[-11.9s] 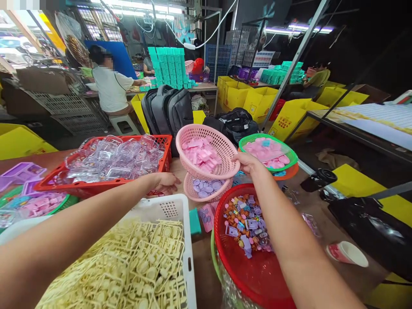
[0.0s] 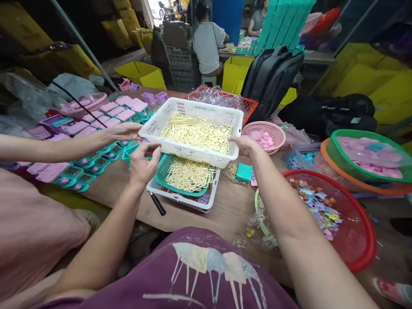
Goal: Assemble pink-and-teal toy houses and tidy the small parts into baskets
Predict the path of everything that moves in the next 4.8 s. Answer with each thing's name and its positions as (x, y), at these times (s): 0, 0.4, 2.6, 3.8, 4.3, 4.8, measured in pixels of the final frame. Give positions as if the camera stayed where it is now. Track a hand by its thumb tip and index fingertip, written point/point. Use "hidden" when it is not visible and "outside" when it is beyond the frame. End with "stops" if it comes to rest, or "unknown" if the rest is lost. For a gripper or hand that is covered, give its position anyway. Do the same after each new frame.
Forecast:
white basket of yellow parts: (193, 131) (185, 134) hidden (132, 141) (134, 132) (212, 102)
left hand: (160, 148)/(161, 144) (151, 172)/(149, 169) unknown
right hand: (228, 139)/(227, 139) (221, 141)/(218, 142) (202, 181)/(203, 176) (210, 181)/(210, 174) (210, 178)/(209, 173) (212, 179)/(209, 175)

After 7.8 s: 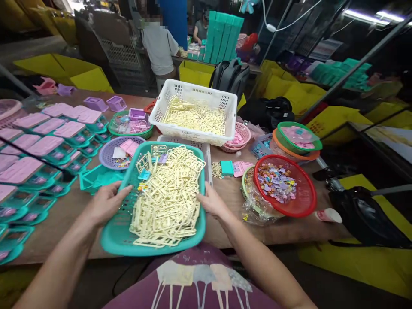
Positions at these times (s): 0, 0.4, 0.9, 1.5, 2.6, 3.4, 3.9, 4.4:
teal basket of yellow frames: (160, 199) (259, 226) (235, 226) (232, 233) (219, 220) stops
white basket of purple and brown parts: (187, 153) (180, 174) (172, 175) (172, 174) (175, 175) stops
left hand: (138, 186)/(136, 188) (181, 217)/(185, 207) (155, 206)/(163, 208) (164, 213)/(169, 206) (146, 177)/(150, 172) stops

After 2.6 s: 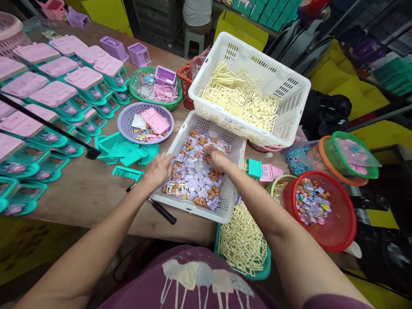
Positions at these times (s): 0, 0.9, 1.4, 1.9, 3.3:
left hand: (171, 164)/(175, 158) (171, 164)/(174, 158) (170, 165)/(173, 160) (172, 164)/(173, 159) (183, 197)/(184, 201)
right hand: (208, 159)/(205, 159) (180, 200)/(182, 191) (199, 163)/(197, 168) (249, 168)/(254, 171) (215, 157)/(215, 153)

